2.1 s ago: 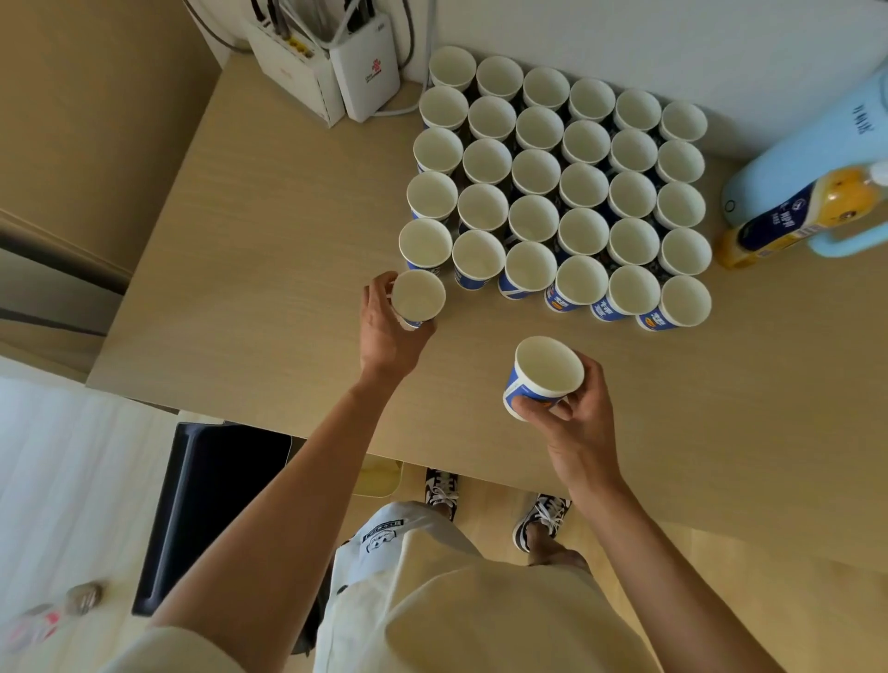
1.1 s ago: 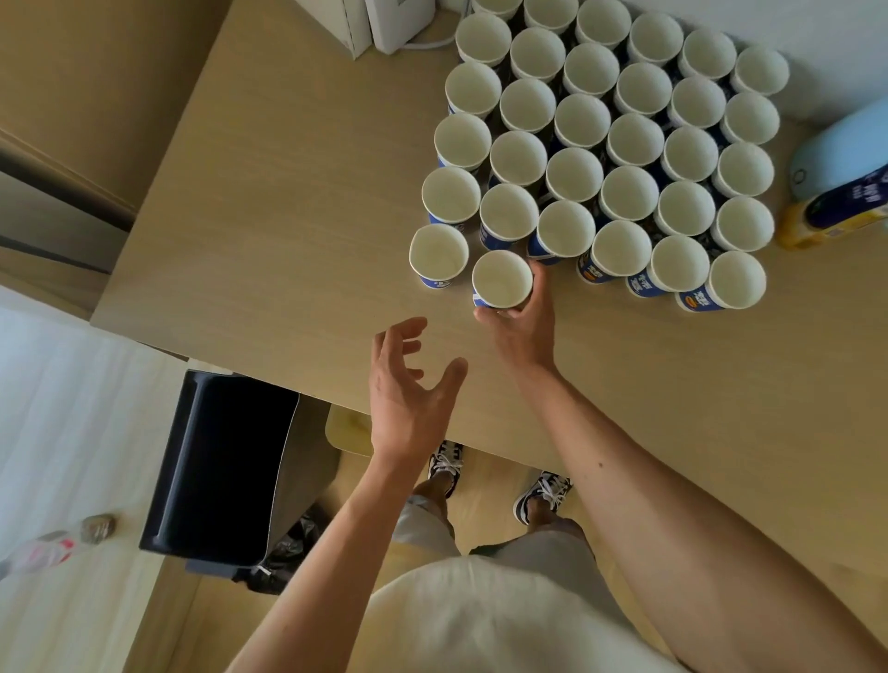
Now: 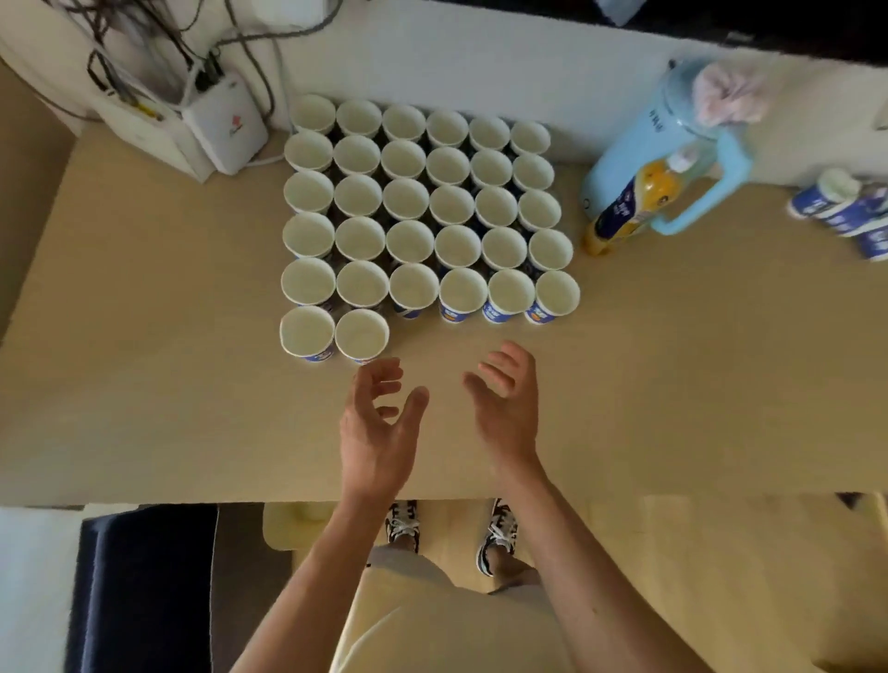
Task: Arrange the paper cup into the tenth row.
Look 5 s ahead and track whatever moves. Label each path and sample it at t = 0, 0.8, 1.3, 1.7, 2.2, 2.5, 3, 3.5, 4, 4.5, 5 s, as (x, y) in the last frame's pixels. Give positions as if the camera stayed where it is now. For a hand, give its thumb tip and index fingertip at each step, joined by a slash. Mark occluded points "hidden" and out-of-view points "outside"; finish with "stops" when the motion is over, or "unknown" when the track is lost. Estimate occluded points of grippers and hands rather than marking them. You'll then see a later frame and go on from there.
left hand: (421, 388)/(401, 364) outside outside outside outside outside outside outside outside outside outside
right hand: (465, 373)/(498, 344) outside outside outside outside outside outside outside outside outside outside

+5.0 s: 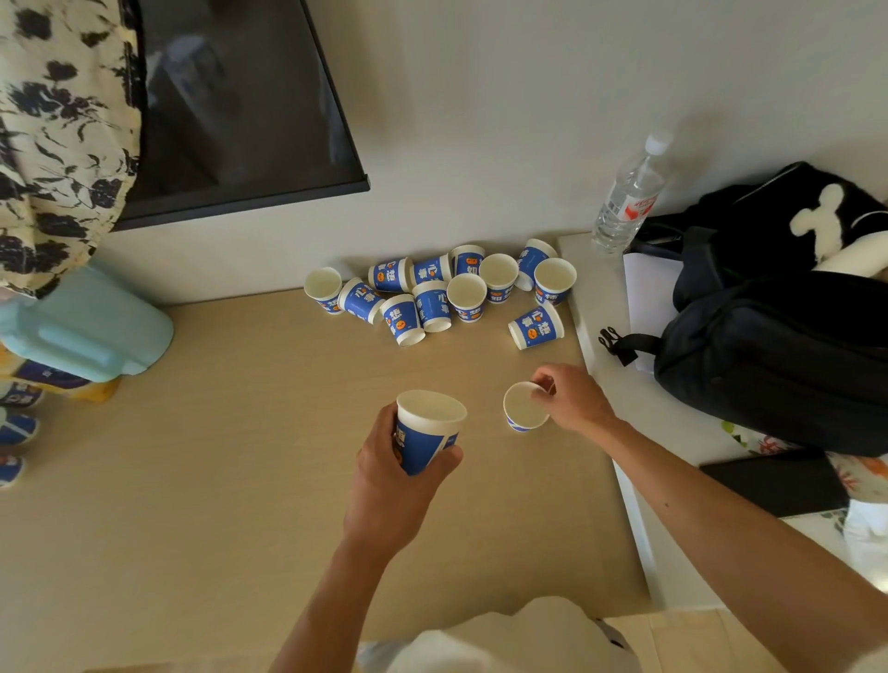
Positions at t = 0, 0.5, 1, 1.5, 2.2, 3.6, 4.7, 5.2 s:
blue and white paper cup: (426, 429) (422, 450) (348, 513) outside outside outside outside outside
blue and white paper cup: (526, 407) (524, 410) (489, 432) (183, 641) outside outside outside outside
left hand: (454, 451)/(430, 417) (448, 472)/(425, 441) (385, 538)/(358, 501) outside outside outside outside outside
right hand: (534, 393)/(534, 389) (510, 439)/(529, 392) (468, 462)/(491, 419) outside/(167, 615) outside outside outside outside

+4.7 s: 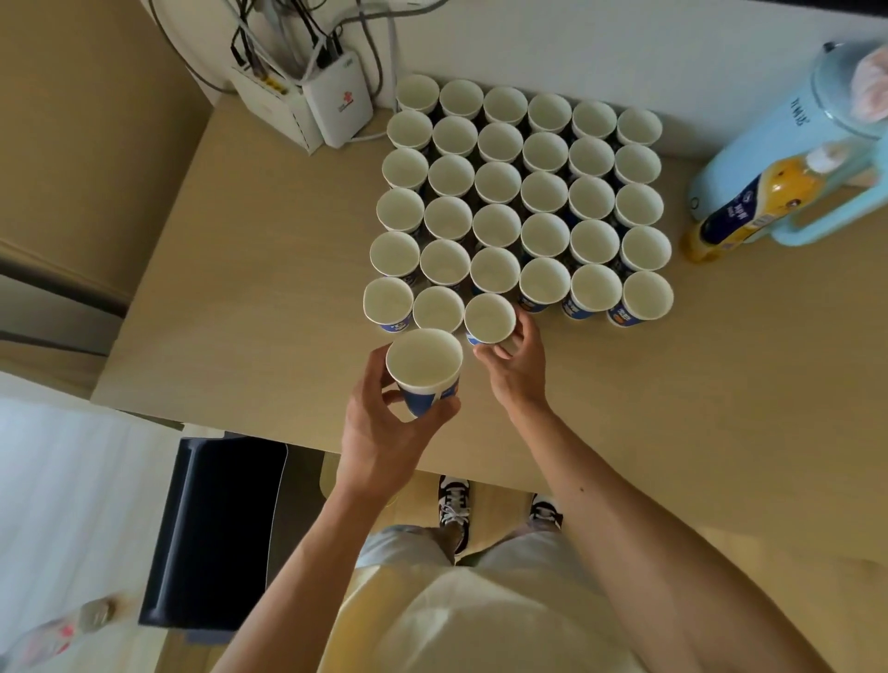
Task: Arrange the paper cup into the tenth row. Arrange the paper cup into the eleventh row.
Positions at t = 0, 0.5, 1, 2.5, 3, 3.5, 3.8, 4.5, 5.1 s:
blue and white paper cup: (425, 369) (509, 365) (570, 355) (532, 334) stops
left hand: (458, 398)/(419, 348) (528, 402)/(487, 349) (548, 406)/(517, 358) (700, 388)/(664, 351) outside outside outside outside outside
right hand: (472, 348)/(506, 313) (542, 383)/(532, 351) (556, 368)/(582, 333) (685, 390)/(725, 361) outside outside outside outside outside

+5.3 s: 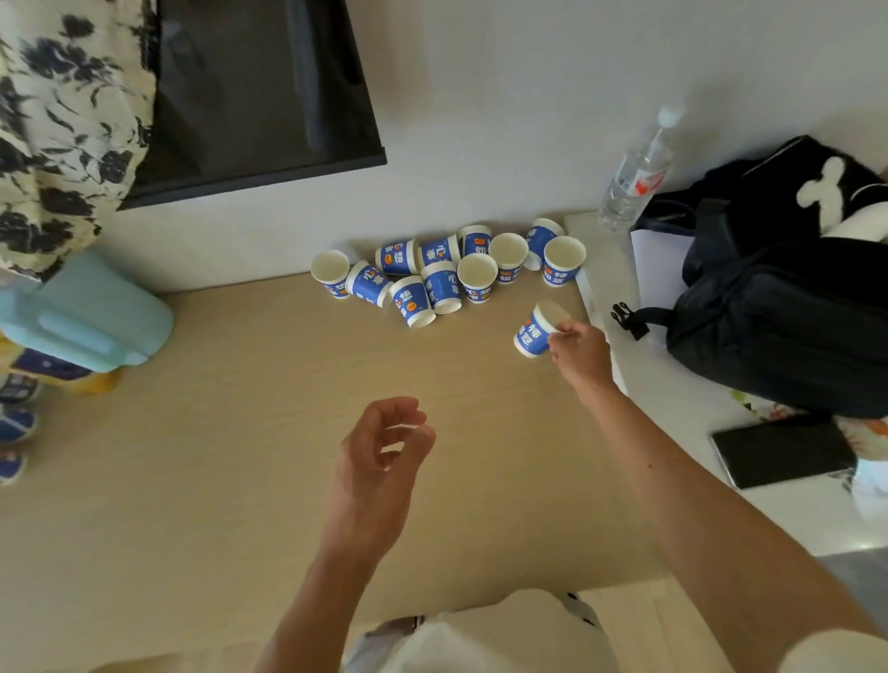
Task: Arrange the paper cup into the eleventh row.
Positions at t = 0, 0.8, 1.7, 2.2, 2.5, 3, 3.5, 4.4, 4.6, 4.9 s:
blue and white paper cup: (541, 329) (366, 376) (336, 395) (298, 443) (162, 547) outside outside outside outside outside
blue and white paper cup: (477, 276) (477, 276) (487, 299) (471, 315) (384, 344) (119, 560) outside outside outside outside
left hand: (430, 429)/(421, 409) (406, 395)/(371, 368) (377, 416)/(343, 385) (351, 455)/(312, 429) (247, 536)/(203, 513) outside outside outside outside outside
right hand: (555, 342)/(548, 341) (425, 345)/(419, 309) (495, 320)/(497, 313) (474, 334)/(484, 330) (380, 358)/(380, 345) (80, 606)/(136, 510) outside outside outside outside

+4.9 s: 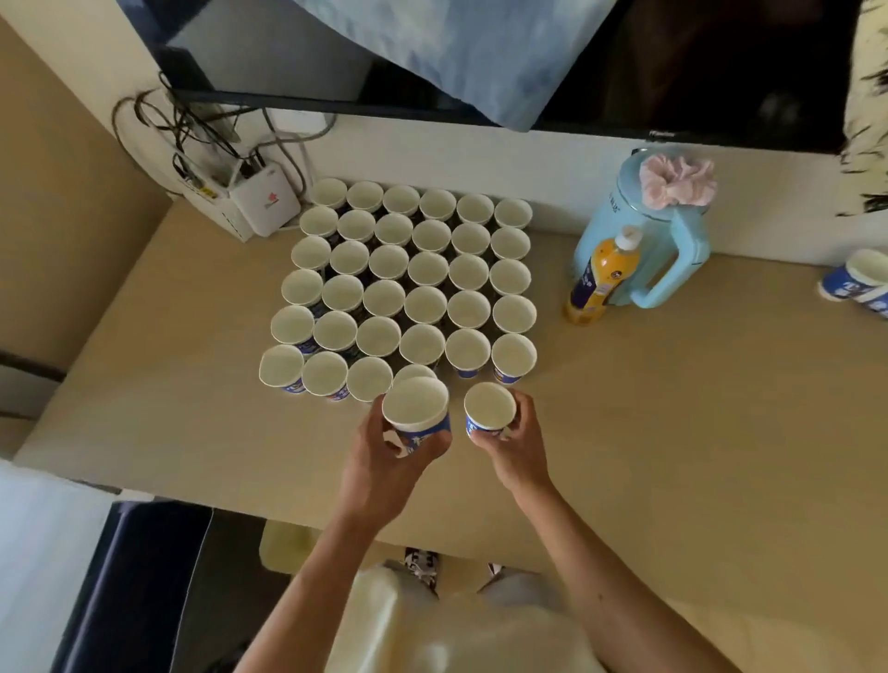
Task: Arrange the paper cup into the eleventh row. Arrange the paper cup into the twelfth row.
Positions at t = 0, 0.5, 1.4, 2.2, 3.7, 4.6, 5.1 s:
blue and white paper cup: (418, 412) (381, 405) (474, 408) (514, 410) stops
blue and white paper cup: (488, 409) (468, 398) stops
left hand: (447, 438)/(421, 400) (401, 429)/(385, 391) (487, 440)/(469, 387) (445, 457)/(444, 421) (813, 546)/(810, 502) outside outside
right hand: (469, 434)/(495, 396) (452, 422)/(477, 386) (480, 431)/(491, 389) (494, 433)/(522, 398) (849, 548)/outside outside outside

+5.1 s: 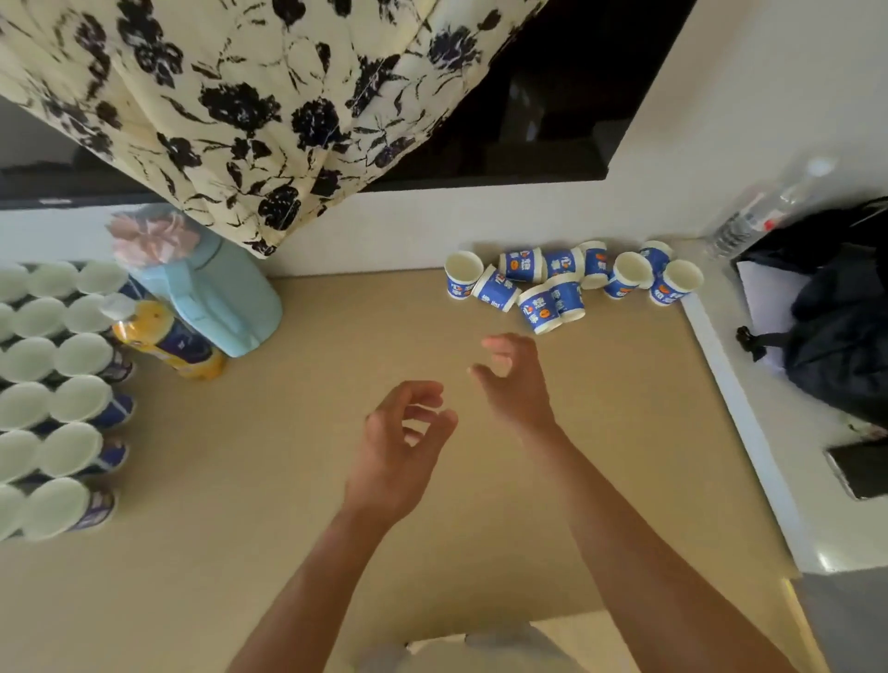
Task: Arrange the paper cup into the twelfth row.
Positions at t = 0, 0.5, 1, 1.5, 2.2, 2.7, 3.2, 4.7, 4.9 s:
blue and white paper cup: (463, 273) (464, 272) (453, 305) (470, 362) (440, 384) (409, 418) (252, 603) outside outside
blue and white paper cup: (495, 289) (495, 289) (495, 289) (495, 289) (483, 295) (461, 328) (388, 496) outside outside
left hand: (448, 412)/(445, 394) (437, 368)/(433, 355) (441, 370)/(425, 353) (497, 385)/(466, 351) (474, 400)/(439, 371) (454, 421)/(411, 412) (312, 623)/(246, 604) outside outside
right hand: (474, 370)/(485, 344) (477, 289)/(476, 272) (478, 302)/(475, 300) (513, 366)/(511, 356) (486, 312)/(493, 280) (451, 341)/(458, 313) (385, 529)/(378, 468) outside outside

